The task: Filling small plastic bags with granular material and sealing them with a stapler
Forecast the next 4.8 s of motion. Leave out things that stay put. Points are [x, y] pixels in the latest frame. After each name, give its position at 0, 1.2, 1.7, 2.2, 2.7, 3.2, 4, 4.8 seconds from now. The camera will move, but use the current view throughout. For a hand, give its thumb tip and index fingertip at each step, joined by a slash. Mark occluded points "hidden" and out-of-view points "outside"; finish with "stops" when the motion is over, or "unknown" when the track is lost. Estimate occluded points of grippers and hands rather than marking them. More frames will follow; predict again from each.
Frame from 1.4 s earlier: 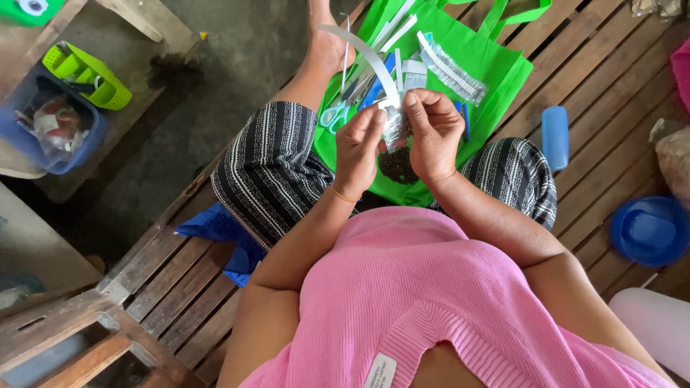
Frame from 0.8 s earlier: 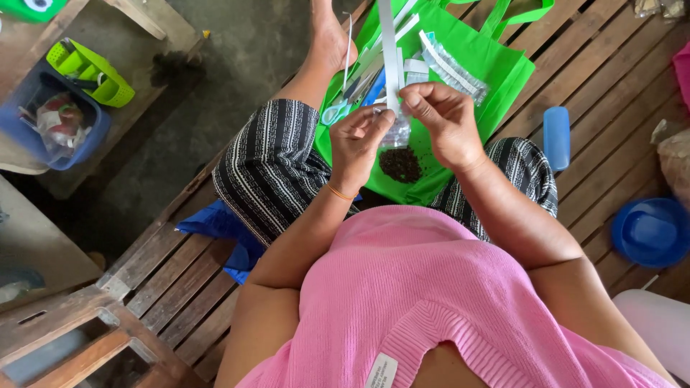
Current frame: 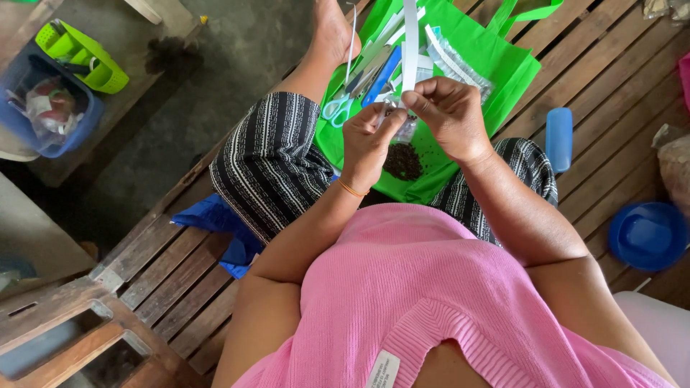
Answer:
long white paper strip: [411, 45] [414, 58] [428, 62] [434, 48] [433, 47] [434, 45] [430, 45] [424, 42]
bunch of filled plastic packets: [403, 122] [409, 122] [415, 137] [415, 138] [413, 139] [414, 137] [411, 147] [405, 147]
blue stapler: hidden [457, 68] [442, 78] [440, 78] [439, 79] [440, 76] [439, 76] [430, 85]
left hand: [401, 115]/[403, 113] [404, 115]/[408, 114] [414, 124]/[418, 121] [414, 122]/[418, 119] [413, 123]/[416, 119] [412, 122]/[416, 119] [424, 115]/[409, 135] [415, 135]/[417, 122]
right hand: [410, 96]/[408, 97] [471, 69]/[455, 64] [453, 74]/[439, 69] [449, 79]/[439, 76] [446, 79]/[438, 78] [447, 76]/[438, 76] [439, 86]/[434, 73] [433, 87]/[429, 75]

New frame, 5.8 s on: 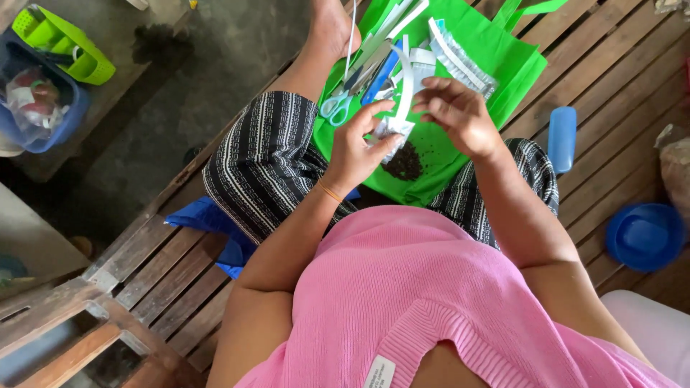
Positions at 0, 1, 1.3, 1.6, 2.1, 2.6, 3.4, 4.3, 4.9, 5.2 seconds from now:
long white paper strip: [408, 78] [623, 179] [582, 319] [545, 320] [546, 326] [556, 328] [512, 328] [504, 329] [524, 323] [521, 319]
bunch of filled plastic packets: [394, 135] [422, 189] hidden hidden hidden hidden hidden hidden hidden hidden
left hand: [399, 140]/[391, 104] [448, 186]/[442, 177] [457, 207]/[455, 197] [460, 216]/[459, 209] [461, 222]/[457, 215] [461, 226]/[457, 220] [458, 228]/[456, 222] [458, 223]/[458, 220] [451, 221]/[456, 211] [448, 220]/[454, 210]
right hand: [432, 106]/[432, 85] [457, 179]/[463, 175] [468, 206]/[473, 197] [473, 219]/[475, 207] [470, 221]/[476, 210] [466, 232]/[476, 214] [459, 231]/[473, 223] [460, 221]/[472, 222] [465, 216]/[471, 211] [459, 211]/[465, 208]

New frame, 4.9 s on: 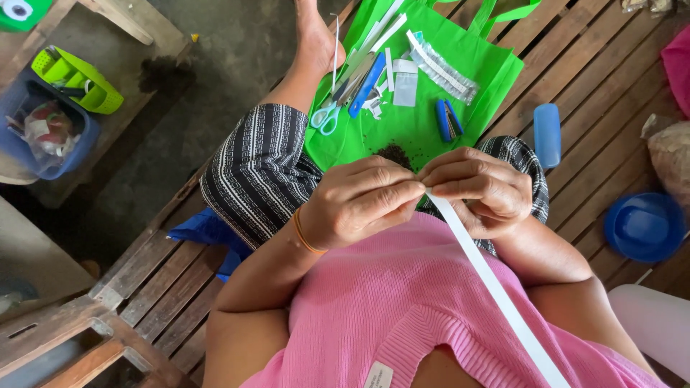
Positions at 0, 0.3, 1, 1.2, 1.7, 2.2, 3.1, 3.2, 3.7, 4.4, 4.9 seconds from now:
long white paper strip: [494, 288] [491, 285] [454, 128] [402, 69] [349, 75] [330, 68] [329, 80] stops
bunch of filled plastic packets: hidden hidden [395, 172] [393, 160] [341, 150] [335, 149] [322, 145] stops
small clear plastic bag: hidden hidden hidden hidden hidden [406, 87] [396, 130] [391, 142] [384, 160] [388, 151] [383, 153]
left hand: [419, 196]/[419, 183] [417, 196]/[419, 183] [396, 148]/[401, 145] [377, 133]/[390, 136] [337, 136]/[337, 135] [327, 144]/[319, 128] [377, 135]/[359, 108] [391, 141]/[382, 121] [391, 144]/[394, 141] [388, 148]/[391, 141] [386, 147]/[387, 140]
right hand: [433, 192]/[438, 186] [428, 188]/[433, 184] [410, 141]/[406, 130] [402, 121]/[397, 124] [408, 101]/[408, 95] [413, 106]/[415, 98] [414, 118]/[410, 124] [409, 125]/[405, 131] [401, 153]/[398, 151] [398, 158]/[403, 133] [397, 155]/[402, 136]

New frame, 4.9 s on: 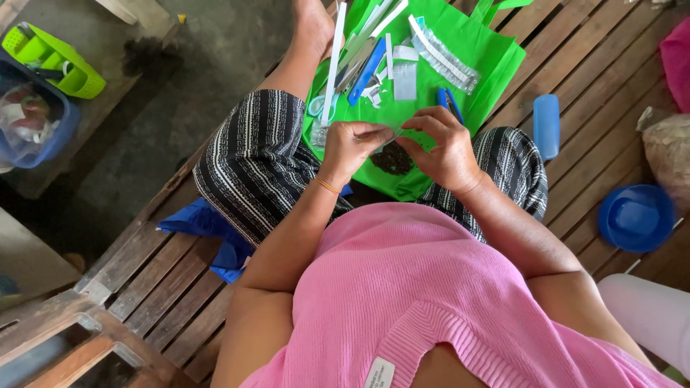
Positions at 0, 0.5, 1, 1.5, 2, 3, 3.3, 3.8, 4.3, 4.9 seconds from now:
small clear plastic bag: [386, 141] [388, 158] [396, 136] [343, 129] [325, 124] [333, 127] [334, 128] [344, 129] [348, 134] [353, 138]
left hand: [389, 135]/[389, 128] [393, 137]/[398, 146] [388, 133]/[389, 119] [337, 124]/[334, 118] [319, 119]/[316, 113] [329, 119]/[326, 114] [329, 120]/[327, 117] [340, 128]/[337, 126] [343, 131]/[341, 129] [348, 135]/[347, 133]
right hand: [402, 143]/[407, 123] [397, 155]/[394, 147] [400, 148]/[389, 131] [407, 109]/[403, 102] [393, 150]/[380, 141] [426, 136]/[416, 121] [418, 161]/[418, 132] [415, 146]/[409, 134] [402, 179]/[415, 152] [391, 154]/[395, 138]

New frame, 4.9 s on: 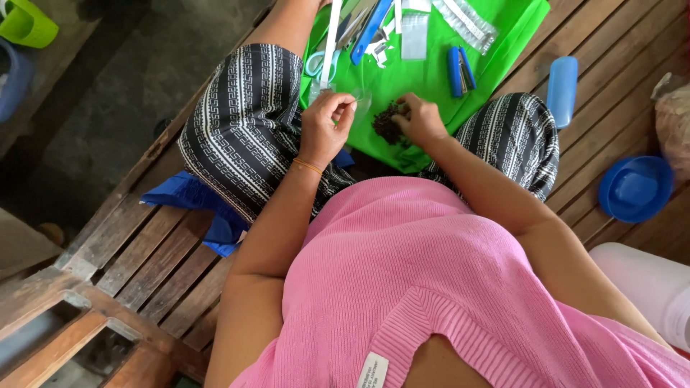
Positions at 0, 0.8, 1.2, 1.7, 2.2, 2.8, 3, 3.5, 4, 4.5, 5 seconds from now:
small clear plastic bag: [360, 106] [379, 118] [386, 121] [386, 120] [377, 108] [382, 118] [383, 119] [381, 99] [384, 140] [389, 108] [395, 117]
left hand: [354, 102]/[353, 100] [372, 114]/[370, 111] [378, 118]/[378, 113] [379, 118]/[379, 112] [372, 103]/[371, 100] [374, 114]/[374, 109] [376, 117]/[376, 112] [376, 103]/[375, 99] [372, 131]/[378, 121] [381, 106]/[378, 100] [386, 113]/[385, 106]
right hand: [395, 121]/[401, 103] [402, 112]/[403, 105] [395, 113]/[394, 105] [397, 109]/[397, 103] [392, 130]/[387, 116] [398, 108]/[399, 100] [393, 112]/[392, 104] [405, 117]/[405, 108] [393, 130]/[393, 128] [406, 112]/[408, 105] [403, 107]/[403, 102]

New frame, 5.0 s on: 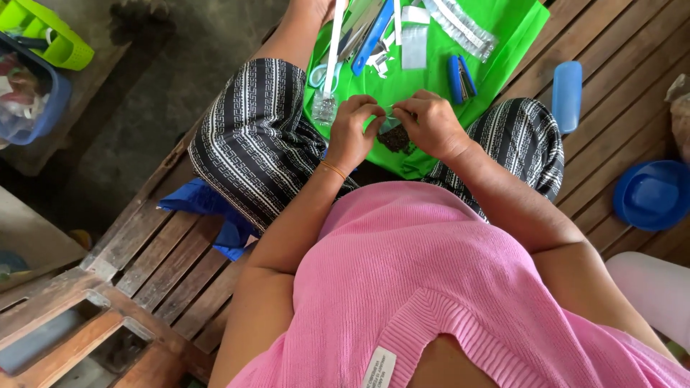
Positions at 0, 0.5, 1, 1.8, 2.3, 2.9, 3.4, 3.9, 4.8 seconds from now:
small clear plastic bag: [389, 123] [392, 107] [397, 108] [385, 94] [378, 109] [385, 123] [392, 139] [393, 136] [398, 123]
left hand: [381, 119]/[380, 113] [385, 101]/[381, 97] [393, 93]/[397, 88] [378, 89]/[385, 90] [371, 108]/[379, 105] [377, 133]/[373, 121] [389, 138]/[386, 128] [393, 138]/[390, 128] [374, 114]/[394, 110]
right hand: [397, 114]/[396, 108] [398, 104]/[403, 97] [412, 102]/[410, 99] [393, 142]/[392, 131] [392, 137]/[392, 132] [422, 120]/[426, 111] [400, 135]/[397, 126] [397, 132]/[395, 121] [425, 115]/[422, 108]

